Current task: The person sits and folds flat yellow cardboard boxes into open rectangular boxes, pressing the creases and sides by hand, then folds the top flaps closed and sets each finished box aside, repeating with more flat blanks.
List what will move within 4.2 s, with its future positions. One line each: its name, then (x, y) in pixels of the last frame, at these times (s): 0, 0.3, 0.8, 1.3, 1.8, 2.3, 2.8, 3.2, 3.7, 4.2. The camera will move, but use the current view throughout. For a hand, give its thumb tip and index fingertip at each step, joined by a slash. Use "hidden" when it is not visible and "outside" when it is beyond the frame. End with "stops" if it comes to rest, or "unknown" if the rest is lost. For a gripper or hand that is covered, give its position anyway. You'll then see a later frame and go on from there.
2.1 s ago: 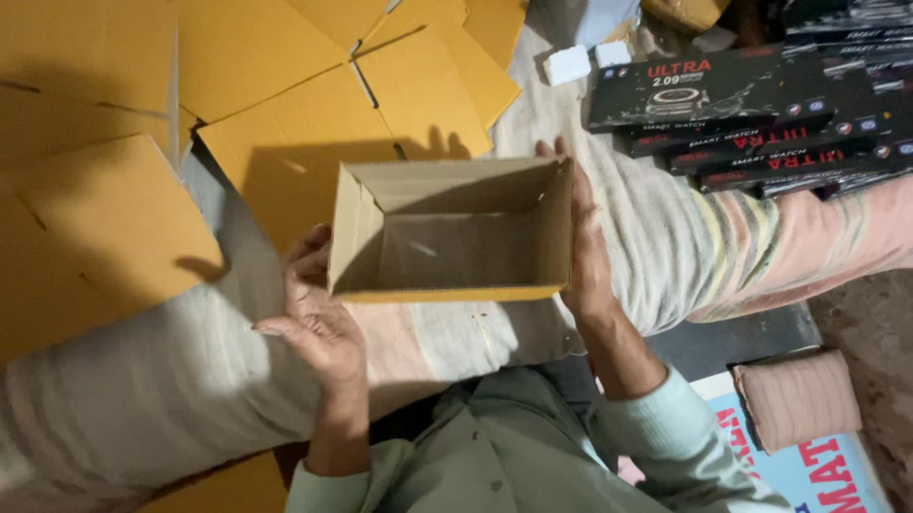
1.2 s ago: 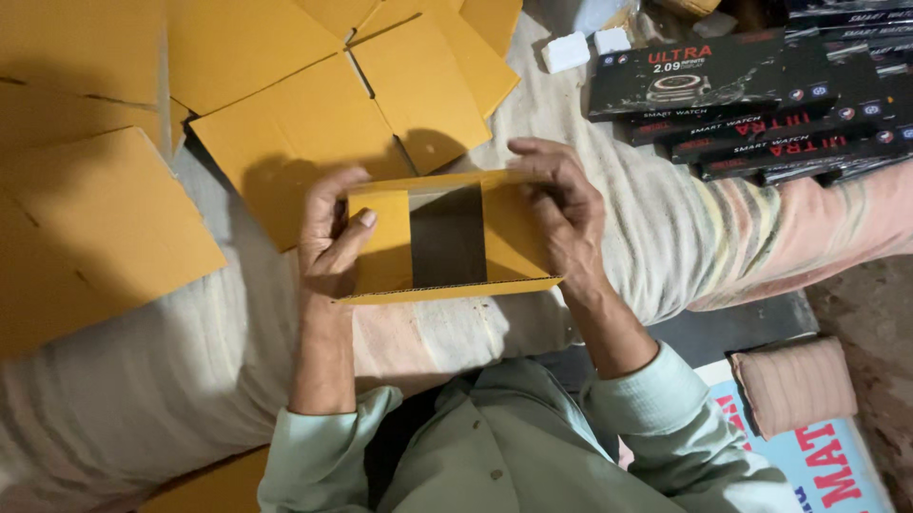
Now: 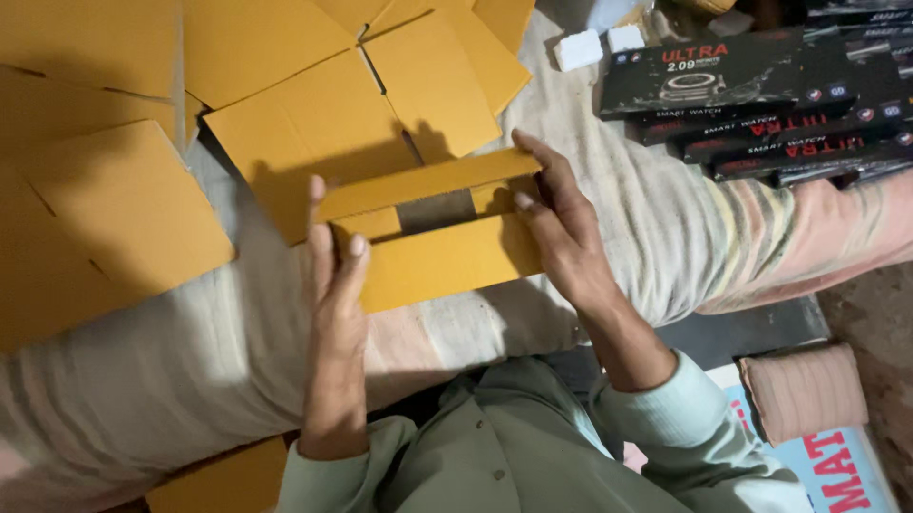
left hand: (348, 238)/(320, 181) (345, 235)/(323, 184) (305, 246)/(322, 181) (369, 224)/(335, 178) (420, 186)/(402, 192) (456, 186)/(437, 187) (454, 196)/(448, 154) (410, 211)/(399, 159) (413, 198)/(401, 159) (417, 305)/(363, 217)
right hand: (525, 198)/(517, 140) (491, 207)/(523, 147) (358, 265)/(355, 185) (454, 202)/(476, 135) (463, 186)/(475, 168) (470, 183)/(484, 168) (463, 187)/(466, 161) (421, 194)/(415, 163) (426, 292)/(439, 176) (483, 278)/(499, 167)

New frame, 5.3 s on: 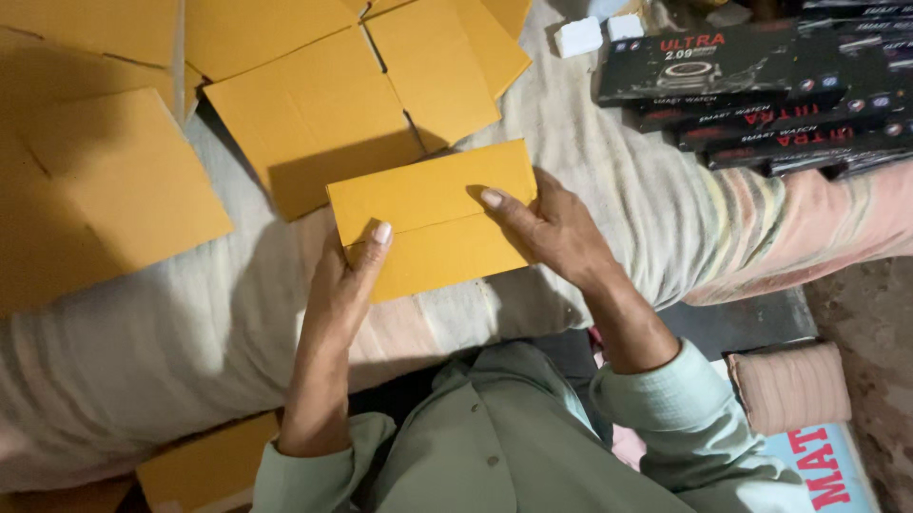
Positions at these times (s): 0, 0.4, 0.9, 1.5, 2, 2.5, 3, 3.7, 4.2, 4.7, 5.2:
small yellow cardboard box: (435, 221) (427, 182) (428, 218) (428, 222) (423, 217) (425, 218) (429, 228) stops
left hand: (383, 231)/(374, 209) (432, 285)/(326, 196) (355, 303)/(333, 233) (360, 274)/(346, 243) (359, 257)/(350, 210) (382, 234)/(316, 195) (311, 269)/(318, 189) (310, 272)/(337, 196) (437, 195)/(396, 152) (414, 187)/(392, 174) (397, 175)/(378, 182)
right hand: (489, 201)/(505, 178) (521, 250)/(533, 138) (534, 225)/(530, 186) (521, 203)/(516, 182) (466, 235)/(463, 154) (506, 188)/(517, 132) (412, 250)/(446, 161) (435, 212)/(471, 129) (448, 204)/(473, 145) (441, 192)/(461, 141) (454, 177)/(467, 168)

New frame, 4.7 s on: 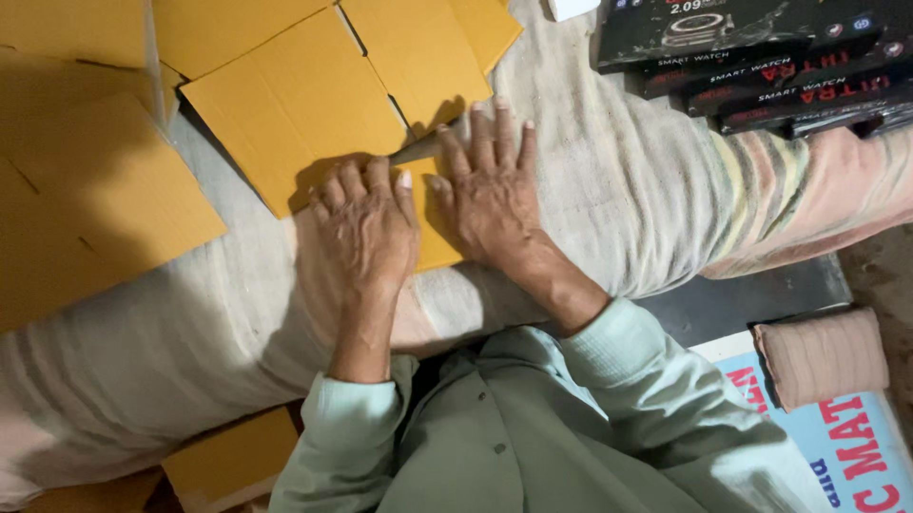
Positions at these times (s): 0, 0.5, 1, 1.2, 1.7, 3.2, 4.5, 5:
left hand: (403, 175)/(380, 162) (385, 163)/(368, 172) (390, 205)/(360, 164) (399, 219)/(378, 171) (427, 284)/(385, 204) (409, 255)/(365, 202) (393, 139)/(378, 155) (393, 148)/(362, 150)
right hand: (433, 178)/(450, 122) (446, 161)/(460, 150) (414, 197)/(436, 135) (404, 220)/(409, 156) (415, 264)/(405, 190) (457, 248)/(476, 165) (417, 149)/(434, 143) (420, 142)/(449, 139)

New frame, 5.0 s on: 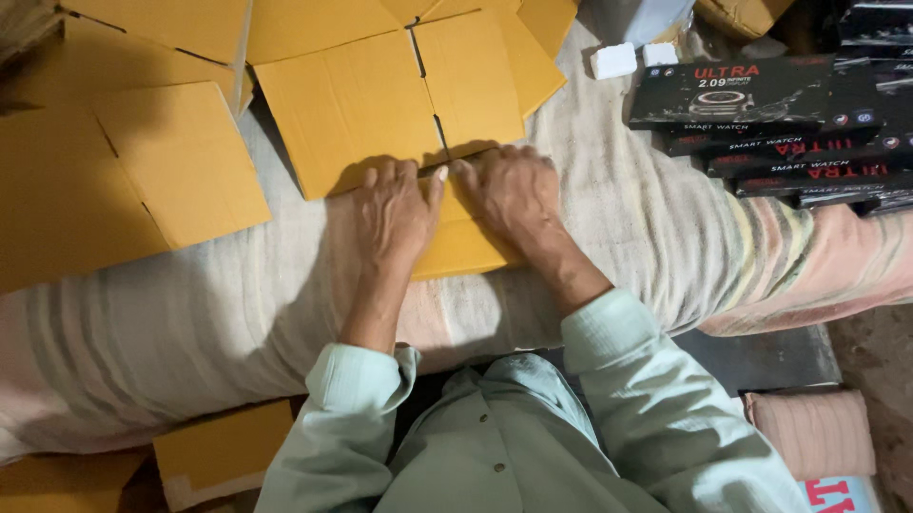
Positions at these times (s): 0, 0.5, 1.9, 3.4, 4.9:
small yellow cardboard box: (454, 221) (460, 226) (479, 255) (462, 243) (455, 240)
left hand: (440, 172)/(409, 170) (426, 226)/(376, 202) (406, 331)/(352, 255) (453, 180)/(438, 192) (435, 178)/(419, 187)
right hand: (465, 169)/(491, 171) (497, 202)/(544, 166) (361, 270)/(366, 206) (470, 197)/(480, 186) (451, 200)/(462, 189)

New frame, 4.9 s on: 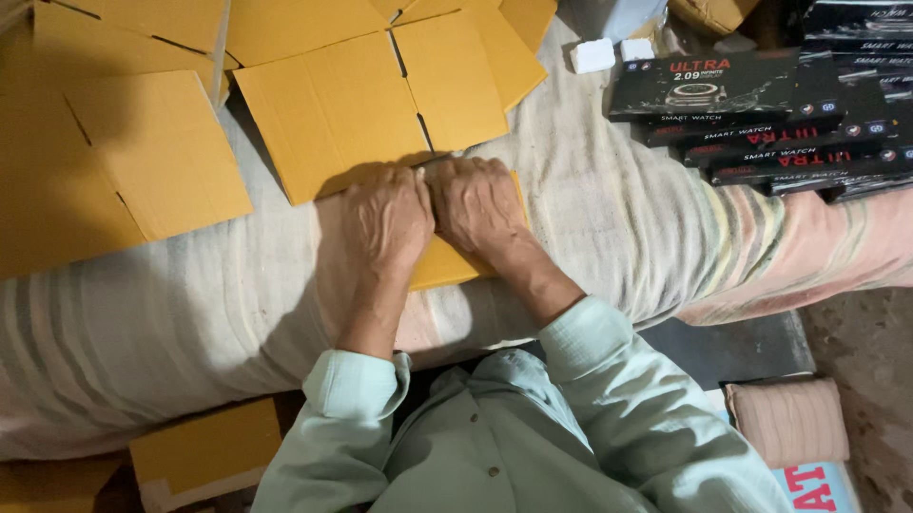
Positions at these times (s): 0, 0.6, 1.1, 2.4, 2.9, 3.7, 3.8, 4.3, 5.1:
left hand: (420, 168)/(404, 178) (420, 203)/(373, 174) (407, 204)/(376, 181) (410, 198)/(373, 187) (395, 227)/(365, 188) (425, 242)/(363, 196) (437, 261)/(363, 202) (425, 239)/(373, 204) (412, 185)/(386, 190)
right hand: (436, 191)/(447, 180) (460, 204)/(493, 153) (475, 198)/(502, 152) (459, 196)/(497, 181) (493, 189)/(503, 162) (463, 228)/(505, 167) (456, 249)/(507, 176) (462, 230)/(510, 174) (459, 181)/(490, 177)

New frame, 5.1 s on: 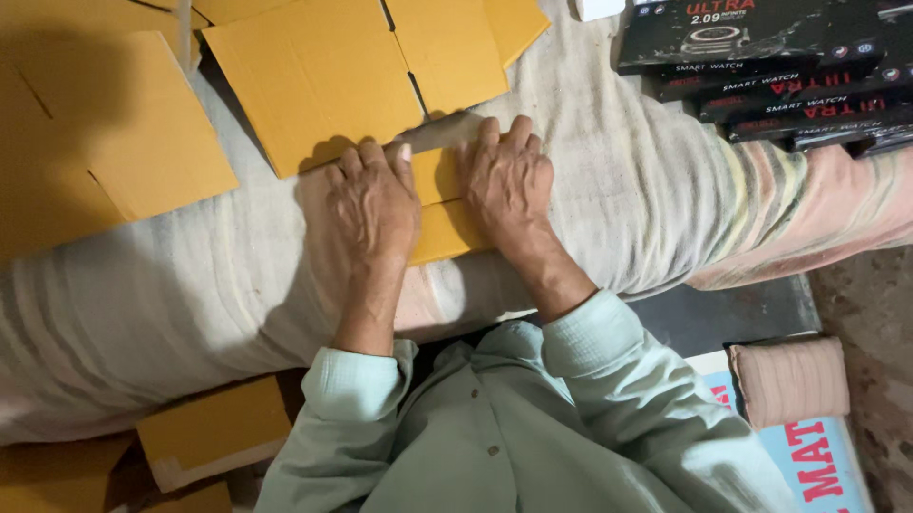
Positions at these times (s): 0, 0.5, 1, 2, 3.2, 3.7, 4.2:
left hand: (406, 151)/(378, 159) (403, 142)/(384, 154) (401, 162)/(363, 136) (421, 271)/(382, 182) (399, 212)/(347, 169) (383, 182)/(329, 164) (393, 215)/(356, 182)
right hand: (457, 145)/(490, 140) (435, 149)/(450, 151) (446, 154)/(479, 121) (462, 268)/(459, 158) (459, 196)/(490, 133) (464, 164)/(504, 108) (490, 180)/(526, 136)

